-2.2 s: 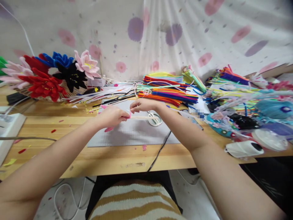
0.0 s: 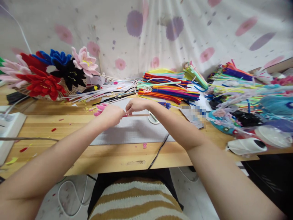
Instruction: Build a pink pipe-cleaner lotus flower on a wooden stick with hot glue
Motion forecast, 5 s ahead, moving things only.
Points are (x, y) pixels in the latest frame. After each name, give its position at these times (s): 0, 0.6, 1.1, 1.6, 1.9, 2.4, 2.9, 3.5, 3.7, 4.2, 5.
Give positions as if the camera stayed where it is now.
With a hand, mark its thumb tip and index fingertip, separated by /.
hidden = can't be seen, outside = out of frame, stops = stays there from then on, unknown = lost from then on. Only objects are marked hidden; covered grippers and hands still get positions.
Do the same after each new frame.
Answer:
pink pipe-cleaner lotus on a wooden stick: (104, 110) (110, 128) (117, 129) (123, 127) (126, 126) (128, 128) (129, 126) (128, 127) (128, 127) (129, 127) (115, 122)
left hand: (121, 117)/(122, 118) (122, 118)/(126, 111) (128, 115)/(129, 115) (133, 109)/(131, 111) (132, 110)/(133, 111) (134, 111)/(134, 113) (132, 111)/(134, 111) (130, 112)/(131, 113) (129, 113)/(130, 113) (130, 113)/(131, 111) (128, 111)/(128, 110)
right hand: (128, 114)/(129, 116) (126, 113)/(126, 117) (127, 111)/(127, 116) (131, 107)/(133, 113) (133, 108)/(130, 106) (131, 106)/(134, 110) (132, 107)/(134, 109) (130, 111)/(130, 111) (129, 111)/(130, 112) (131, 108)/(132, 109) (163, 113)/(168, 112)

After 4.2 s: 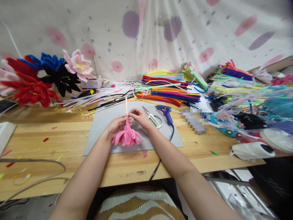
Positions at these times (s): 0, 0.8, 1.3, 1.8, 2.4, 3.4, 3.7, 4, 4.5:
pink pipe-cleaner lotus on a wooden stick: (127, 134) (112, 129) (115, 130) (116, 131) (116, 131) stops
blue hot glue gun: (165, 111) (165, 111) (164, 109) (147, 115) (146, 116) (146, 116) (146, 116) (146, 117) (164, 111)
left hand: (128, 119)/(129, 116) (126, 117)/(126, 116) (131, 121)/(130, 120) (134, 121)/(130, 122) (135, 121)/(130, 123) (134, 121)/(129, 122) (134, 121)/(129, 122) (134, 122)/(130, 123) (133, 120)/(128, 121)
right hand: (129, 114)/(130, 115) (163, 117)/(168, 116) (160, 112)/(156, 116) (144, 120)/(145, 121) (143, 120)/(145, 122) (143, 121)/(143, 120) (143, 121)/(143, 120) (143, 121)/(143, 120) (159, 113)/(158, 117)

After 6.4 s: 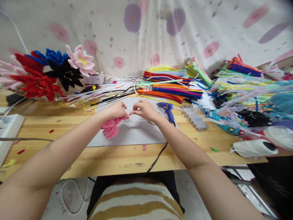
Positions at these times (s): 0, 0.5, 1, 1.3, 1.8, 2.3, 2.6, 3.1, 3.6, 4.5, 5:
pink pipe-cleaner lotus on a wooden stick: (112, 126) (107, 110) (107, 104) (107, 104) (108, 101) (109, 105) (104, 107) (101, 108) (103, 106) (102, 105) (104, 103)
left hand: (129, 118)/(127, 109) (127, 114)/(129, 108) (127, 110)/(127, 112) (127, 110)/(127, 112) (128, 112)/(130, 113) (122, 106)/(120, 108) (118, 108)/(117, 110) (115, 109)/(114, 108) (116, 108)/(115, 106) (115, 107)/(116, 109) (118, 106)/(117, 109)
right hand: (130, 113)/(134, 112) (130, 115)/(135, 116) (129, 112)/(129, 115) (129, 111)/(130, 116) (130, 111)/(132, 114) (127, 112)/(128, 116) (137, 106)/(139, 110) (134, 105)/(137, 112) (125, 114)/(127, 109) (124, 115)/(127, 109) (126, 113)/(131, 110)

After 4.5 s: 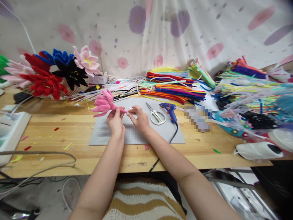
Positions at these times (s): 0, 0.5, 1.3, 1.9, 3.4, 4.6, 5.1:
pink pipe-cleaner lotus on a wooden stick: (107, 104) (109, 102) (111, 102) (111, 102) (111, 99) (105, 107) (105, 107)
left hand: (119, 107)/(119, 109) (122, 106)/(121, 108) (124, 107)/(122, 109) (121, 109)/(119, 110) (120, 103)/(119, 104) (131, 93)/(133, 97) (128, 91)/(129, 90)
right hand: (128, 115)/(130, 108) (130, 112)/(134, 109) (129, 115)/(136, 110) (126, 118)/(132, 113) (142, 100)/(145, 103) (133, 100)/(133, 98) (153, 84)/(149, 81)

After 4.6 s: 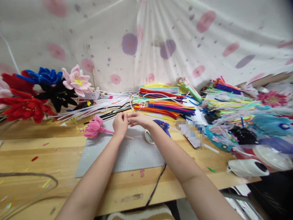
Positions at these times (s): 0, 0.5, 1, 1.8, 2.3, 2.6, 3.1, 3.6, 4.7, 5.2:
bundle of bright rainbow pipe cleaners: (160, 95) (160, 95) (160, 95) (160, 95) (159, 93) (159, 93) (163, 95) (160, 95) (161, 105) (157, 102)
loose mint-green pipe cleaners: hidden hidden hidden (149, 117) (151, 95) (146, 83) (148, 84) (148, 84) hidden hidden
left hand: (125, 113)/(126, 117) (122, 111)/(123, 109) (140, 111)/(140, 104) (138, 104)/(137, 105) (144, 106)/(145, 105) (148, 112)/(151, 110) (145, 114)/(149, 115) (151, 112)/(153, 101) (148, 109)/(153, 102) (150, 115)/(151, 105)
right hand: (127, 121)/(127, 119) (147, 102)/(142, 98) unknown

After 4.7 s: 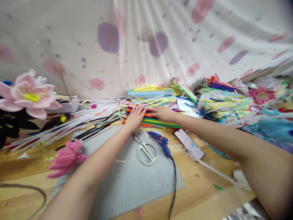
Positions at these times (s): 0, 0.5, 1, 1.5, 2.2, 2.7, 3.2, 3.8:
bundle of pastel pipe cleaners: (151, 94) (151, 96) (153, 104) (156, 105) (164, 100) (155, 109) (120, 146) (125, 156)
bundle of bright rainbow pipe cleaners: (156, 119) (151, 117) (162, 123) stops
left hand: (141, 120)/(146, 111) (144, 127)/(144, 114) (143, 124)/(144, 114) (143, 125)/(145, 115) (141, 110)/(141, 104) (146, 116)/(143, 109) unknown
right hand: (154, 117)/(148, 115) (150, 101)/(148, 94) (156, 113)/(151, 110) (156, 108)/(152, 99) (162, 103)/(158, 95) (153, 111)/(150, 107) (114, 123)/(115, 123) (117, 139)/(118, 136)

